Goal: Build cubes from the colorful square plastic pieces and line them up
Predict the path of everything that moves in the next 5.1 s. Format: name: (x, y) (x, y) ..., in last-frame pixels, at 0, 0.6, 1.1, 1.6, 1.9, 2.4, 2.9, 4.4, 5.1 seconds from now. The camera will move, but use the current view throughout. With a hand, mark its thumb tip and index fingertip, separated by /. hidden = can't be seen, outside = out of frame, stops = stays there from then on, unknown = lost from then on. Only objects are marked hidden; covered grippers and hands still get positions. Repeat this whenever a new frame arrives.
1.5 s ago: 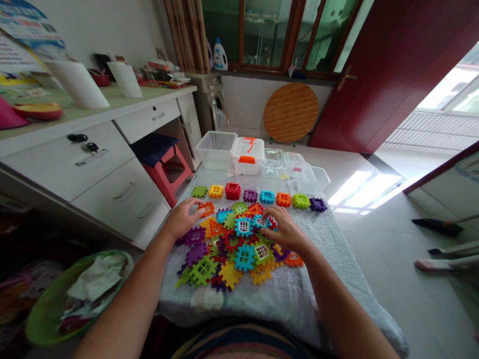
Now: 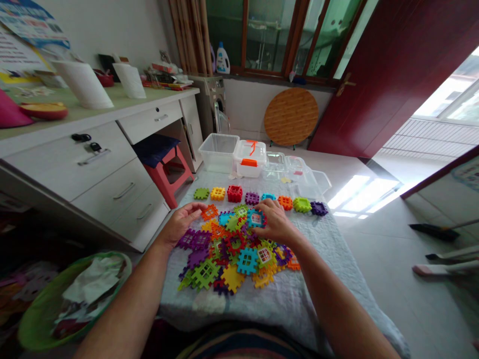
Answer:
blue square piece with white window: (256, 218) (269, 196) stops
red square piece: hidden hidden (257, 214) (255, 214) (255, 214) (265, 213) (283, 228) stops
right hand: (254, 228)/(254, 212) (268, 205)/(269, 195) (268, 212)/(264, 213) (260, 218)/(257, 218) (263, 219)/(260, 217) (276, 216)/(271, 212) (288, 235)/(280, 232) (286, 224)/(281, 217) (283, 235)/(281, 225)

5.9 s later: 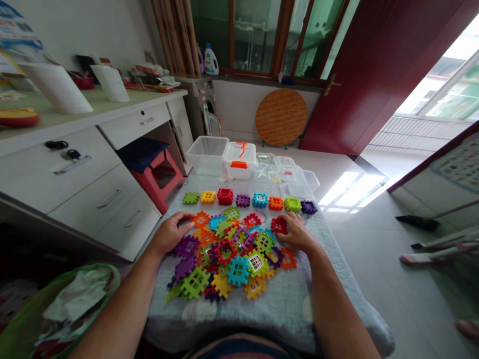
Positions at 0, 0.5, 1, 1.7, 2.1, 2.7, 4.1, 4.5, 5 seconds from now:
red square piece: (279, 225) (269, 223) (254, 224) (251, 224) (224, 187) stops
purple square lattice piece: (187, 246) (187, 246) (187, 246) (187, 246) (187, 246) (187, 246) (183, 242) (180, 238) (230, 243)
left hand: (195, 223)/(194, 217) (196, 224)/(195, 217) (219, 224)/(219, 208) (247, 233)/(247, 219) (218, 196)/(222, 184) (221, 202)/(224, 185) (187, 249)/(184, 240) (186, 243)/(184, 236) (239, 254)/(240, 236)
right hand: (279, 233)/(277, 222) (267, 232)/(266, 219) (255, 235)/(252, 218) (252, 237)/(259, 207) (266, 221)/(267, 207) (268, 223)/(266, 212) (269, 224)/(263, 220) stops

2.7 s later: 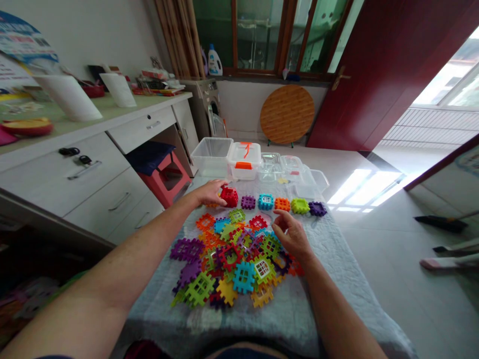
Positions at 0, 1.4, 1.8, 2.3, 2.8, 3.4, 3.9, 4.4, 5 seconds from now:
purple square lattice piece: (192, 249) (188, 245) (184, 242) (235, 247) (235, 241) (235, 225) (235, 229) stops
purple square window piece: (249, 242) (249, 242) (249, 242) (249, 242) (249, 246) (255, 242) (253, 235) (266, 225) (268, 230)
left hand: (225, 204)/(228, 186) (192, 252)/(189, 242) (190, 247)/(188, 240) (244, 259)/(244, 240) (227, 245)/(226, 231) (230, 221)/(233, 217) (206, 218)/(208, 215) (207, 222)/(208, 219) (205, 222)/(207, 218)
right hand: (274, 226)/(272, 215) (275, 227)/(269, 223) (275, 226)/(270, 223) (274, 227)/(269, 224) (249, 260)/(246, 239) (253, 247)/(249, 239) (259, 227)/(258, 234) (274, 225)/(275, 228) (268, 238)/(264, 224)

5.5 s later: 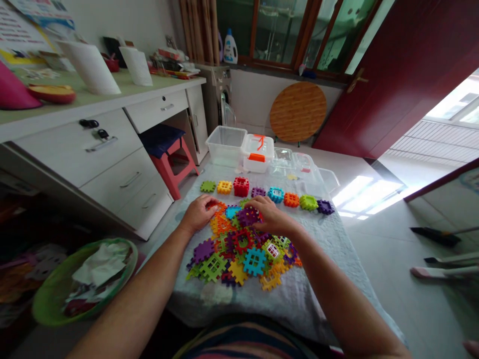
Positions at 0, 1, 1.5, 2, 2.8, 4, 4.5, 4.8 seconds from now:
purple square window piece: (249, 215) (247, 216) (246, 217) (259, 190) stops
blue square four-pane piece: (255, 261) (255, 261) (255, 261) (255, 261) (255, 261) (297, 216) (297, 222) (289, 197)
right hand: (256, 225)/(244, 209) (249, 229)/(237, 209) (248, 229)/(239, 214) (260, 194)/(262, 185) (263, 223)/(260, 205) (300, 227)/(296, 211) (297, 231)/(296, 219) (288, 205)/(287, 193)

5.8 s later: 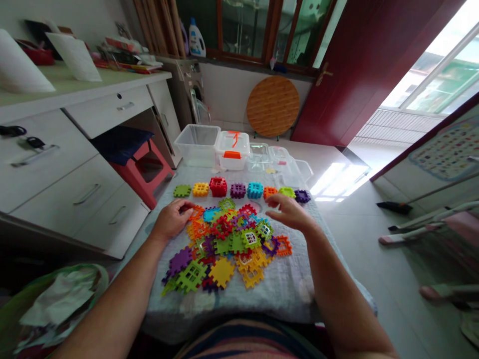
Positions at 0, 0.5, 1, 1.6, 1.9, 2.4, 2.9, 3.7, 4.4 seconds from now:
green square piece with white window: (250, 237) (250, 237) (250, 237) (276, 212) (274, 214) (275, 213) (274, 215) (273, 214) (287, 191)
green square lattice piece: (264, 229) (266, 215) (274, 213) (273, 216) (272, 217) (272, 216) hidden hidden hidden
right hand: (268, 213)/(265, 205) (272, 218)/(268, 220) (271, 219)/(271, 208) (277, 211)/(279, 201) (277, 212)/(275, 207) (273, 219)/(275, 206) (272, 223)/(273, 208) (271, 223)/(270, 206) (290, 198)/(285, 185)

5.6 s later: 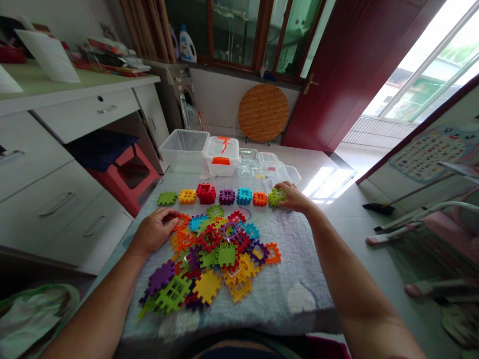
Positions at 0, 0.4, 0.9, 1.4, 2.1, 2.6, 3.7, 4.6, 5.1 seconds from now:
green square piece with white window: (276, 196) (266, 227) (285, 196) (276, 197) stops
green square lattice piece: hidden (264, 230) (264, 231) (264, 231) (264, 231) (253, 225) (215, 213) stops
green square window piece: (215, 212) (215, 212) (215, 212) (215, 212) (215, 212) (215, 212) (197, 215) (168, 196) (165, 199)
left hand: (178, 219)/(179, 217) (177, 220)/(179, 216) (178, 220)/(179, 216) (178, 219)/(179, 217) (178, 220)/(179, 216) (174, 215)/(175, 214) (196, 226)/(204, 208) (164, 205)/(173, 194) (171, 217)/(176, 197)
right hand: (281, 203)/(274, 190) (266, 238)/(258, 222) (283, 203)/(279, 190) (279, 205)/(273, 190) (276, 207)/(273, 194) (253, 236)/(251, 224) (265, 220)/(262, 219) stops

